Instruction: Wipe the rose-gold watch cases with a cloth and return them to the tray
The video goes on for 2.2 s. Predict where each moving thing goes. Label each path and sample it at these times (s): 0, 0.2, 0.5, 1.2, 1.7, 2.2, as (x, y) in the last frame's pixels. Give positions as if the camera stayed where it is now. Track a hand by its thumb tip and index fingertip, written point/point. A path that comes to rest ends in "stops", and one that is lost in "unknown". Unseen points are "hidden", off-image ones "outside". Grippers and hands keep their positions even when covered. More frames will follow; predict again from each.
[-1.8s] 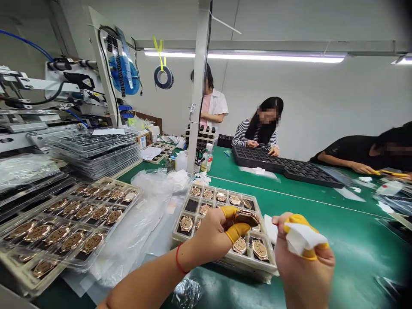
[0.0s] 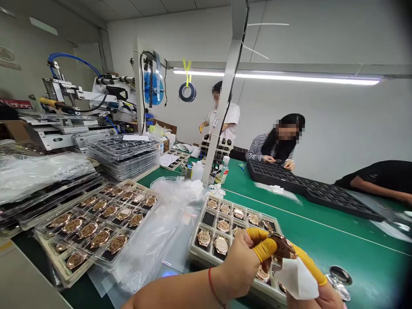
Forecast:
rose-gold watch case: (282, 245) (282, 248) (277, 243) (212, 219) stops
white wiping cloth: (297, 278) (296, 285) (282, 280) (267, 263) (269, 303) outside
rose-gold watch case: (223, 226) (223, 226) (223, 226) (223, 226) (224, 226) (228, 268)
left hand: (286, 248)/(282, 251) (277, 237)/(282, 248) (273, 234)/(286, 249) (211, 212)/(212, 210) (230, 228)/(227, 223) (234, 272)/(232, 273)
right hand: (283, 269)/(287, 255) (280, 265)/(281, 252) (281, 262)/(275, 244) (263, 257)/(252, 239) (254, 296)/(249, 293) outside

